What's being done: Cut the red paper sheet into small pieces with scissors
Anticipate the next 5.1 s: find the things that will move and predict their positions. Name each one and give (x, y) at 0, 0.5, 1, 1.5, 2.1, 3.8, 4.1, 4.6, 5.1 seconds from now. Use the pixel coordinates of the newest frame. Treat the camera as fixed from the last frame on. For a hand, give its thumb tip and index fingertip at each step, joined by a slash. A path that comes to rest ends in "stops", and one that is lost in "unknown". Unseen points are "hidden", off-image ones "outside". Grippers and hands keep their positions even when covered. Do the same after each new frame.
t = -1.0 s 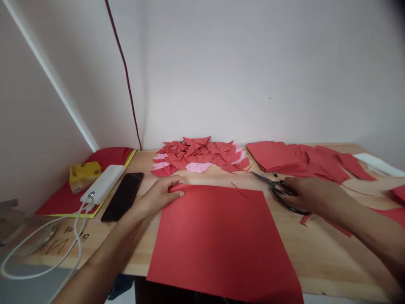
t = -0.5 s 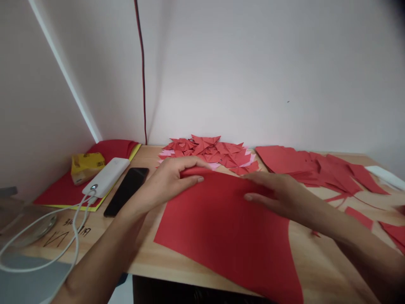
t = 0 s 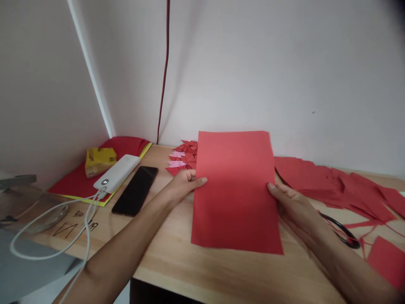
large red paper sheet: (235, 191) (234, 196) (242, 214) (243, 219) (245, 220) (245, 245) (250, 255) (250, 199) (245, 196)
left hand: (210, 179)/(213, 176) (211, 181)/(212, 180) (210, 185)/(213, 181) (204, 188)/(208, 188) (201, 190)/(209, 191) (213, 191)/(218, 183) (220, 196)/(224, 186) (224, 192)/(224, 183) (225, 193)/(218, 188)
right hand: (267, 183)/(259, 183) (261, 191)/(255, 193) (264, 194)/(257, 185) unknown

